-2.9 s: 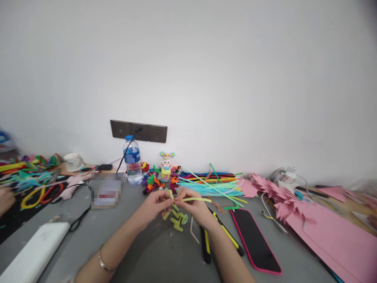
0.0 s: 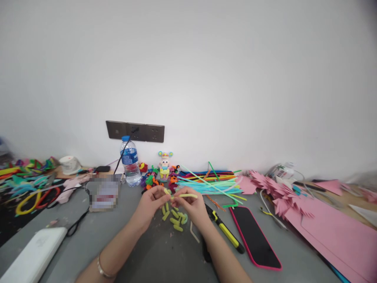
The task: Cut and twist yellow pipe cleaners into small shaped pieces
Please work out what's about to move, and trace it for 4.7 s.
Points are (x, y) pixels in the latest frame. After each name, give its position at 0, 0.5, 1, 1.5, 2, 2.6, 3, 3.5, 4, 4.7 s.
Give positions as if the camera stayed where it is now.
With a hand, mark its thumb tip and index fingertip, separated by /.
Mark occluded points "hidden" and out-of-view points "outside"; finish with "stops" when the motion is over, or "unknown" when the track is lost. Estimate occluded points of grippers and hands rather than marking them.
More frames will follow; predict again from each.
yellow pipe cleaner: (181, 196) (178, 201) (179, 193) (178, 193) (179, 195) (174, 199) (169, 193) (171, 193) (176, 205) (175, 203)
left hand: (172, 194)/(167, 195) (177, 216)/(160, 207) (175, 202)/(173, 205) (169, 202)/(171, 206) (171, 200)/(172, 203) (172, 195)/(170, 197) (168, 190)/(166, 191) (173, 195)/(172, 200) (178, 206)/(177, 212) (175, 205)/(174, 209)
right hand: (175, 198)/(176, 198) (173, 211)/(174, 211) (173, 197)/(177, 197) (173, 195)/(175, 195) (175, 196)/(176, 197) (172, 198)/(175, 205) (172, 199)/(169, 198) (178, 195)/(177, 198) (177, 201)/(178, 202) (175, 200)/(179, 201)

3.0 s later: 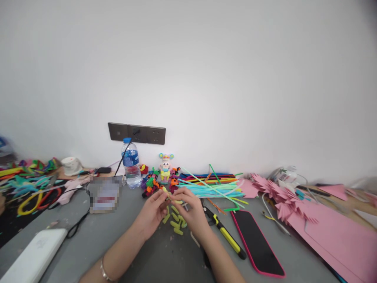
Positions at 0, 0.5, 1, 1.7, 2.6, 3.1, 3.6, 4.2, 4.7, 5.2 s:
yellow pipe cleaner: (170, 196) (171, 196) (177, 207) (175, 206) (175, 206) (169, 194) (170, 194) (174, 208) (174, 211) (174, 205)
left hand: (169, 193)/(166, 193) (173, 198)/(172, 202) (178, 209)/(177, 215) (175, 208)/(175, 212) (174, 207)/(173, 210) (170, 195)/(169, 196) (171, 197)/(170, 197) (176, 213)/(172, 217) (175, 208)/(172, 217) (175, 205)/(174, 209)
right hand: (172, 201)/(169, 201) (178, 198)/(177, 201) (178, 204)/(179, 205) (176, 203)/(179, 204) (176, 203)/(177, 205) (173, 200)/(173, 206) (172, 202)/(171, 204) (173, 215)/(178, 212) (173, 210)/(175, 211) (175, 202)/(176, 206)

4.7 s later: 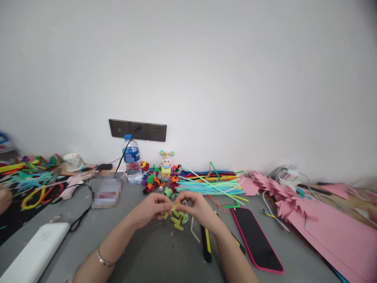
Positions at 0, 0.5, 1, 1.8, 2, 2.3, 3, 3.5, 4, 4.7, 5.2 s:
yellow pipe cleaner: (174, 207) (174, 201) (152, 179) (170, 212) (170, 209) (170, 205) (171, 196) (172, 195) (172, 195) hidden hidden
small yellow pipe cleaner coil: hidden hidden hidden hidden hidden hidden hidden hidden hidden (167, 216) (172, 204)
green and pink pipe cleaner figure: (168, 192) (168, 192) (168, 192) (168, 192) (168, 192) (168, 192) hidden hidden hidden (163, 196) (160, 191)
left hand: (176, 205)/(173, 213) (176, 201)/(174, 205) (156, 179)/(154, 188) (167, 214)/(165, 216) (168, 217)/(167, 215) (168, 213)/(169, 214) (169, 196)/(170, 198) (172, 198)/(173, 198) (175, 196)/(170, 199) (160, 202)/(158, 201) (156, 197)/(155, 195)
right hand: (173, 207)/(175, 207) (175, 198)/(177, 202) (222, 175)/(221, 175) (178, 209)/(172, 206) (178, 208)/(171, 209) (173, 207)/(170, 207) (180, 196)/(176, 194) (173, 198)/(174, 200) (176, 197)/(176, 200) (169, 218)/(171, 216) (177, 209)/(175, 208)

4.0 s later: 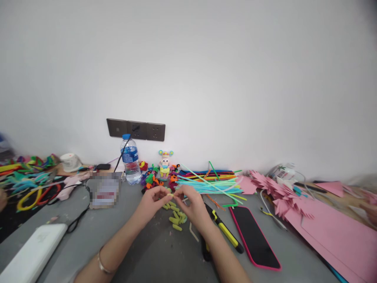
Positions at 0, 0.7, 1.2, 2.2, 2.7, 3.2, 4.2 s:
small yellow pipe cleaner coil: hidden (165, 215) (170, 204) (171, 202) (171, 199) (173, 203) (175, 207)
green and pink pipe cleaner figure: hidden (162, 196) (158, 191) (162, 187) stops
left hand: (173, 196)/(169, 199) (158, 202)/(157, 201) (155, 196)/(154, 195) (164, 207)/(167, 209) (173, 200)/(172, 200) (175, 205)/(175, 205) (177, 207)/(175, 207)
right hand: (175, 197)/(175, 200) (167, 218)/(169, 215) (175, 209)/(174, 208) (175, 202)/(174, 206) (171, 201)/(174, 201) (173, 209)/(174, 207) (175, 212)/(176, 211)

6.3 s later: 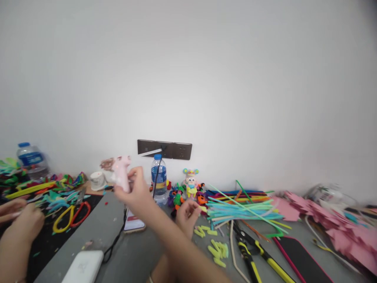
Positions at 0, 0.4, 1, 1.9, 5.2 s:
small yellow pipe cleaner coil: hidden hidden (199, 206) (201, 208) (212, 219)
pink hot glue gun: (120, 171) (236, 190) (236, 223) (232, 226) (115, 220)
right hand: (117, 191)/(128, 177) (226, 208)/(226, 204) (238, 230)/(225, 233) (232, 231)/(227, 243) (118, 261)/(115, 245)

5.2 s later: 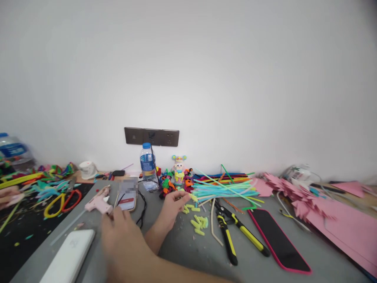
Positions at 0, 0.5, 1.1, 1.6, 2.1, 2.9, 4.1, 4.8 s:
small yellow pipe cleaner coil: (193, 197) (184, 190) (188, 193) (192, 199) (192, 201) (191, 200) stops
left hand: (192, 196)/(189, 198) (184, 188)/(182, 191) (187, 191)/(184, 195) (191, 198)/(189, 202) stops
right hand: (104, 236)/(103, 223) (201, 200)/(198, 202) (195, 199)/(198, 204) (197, 195)/(199, 199) (195, 198)/(199, 203) (193, 197)/(195, 203) (193, 197)/(194, 203) (195, 195)/(196, 202)

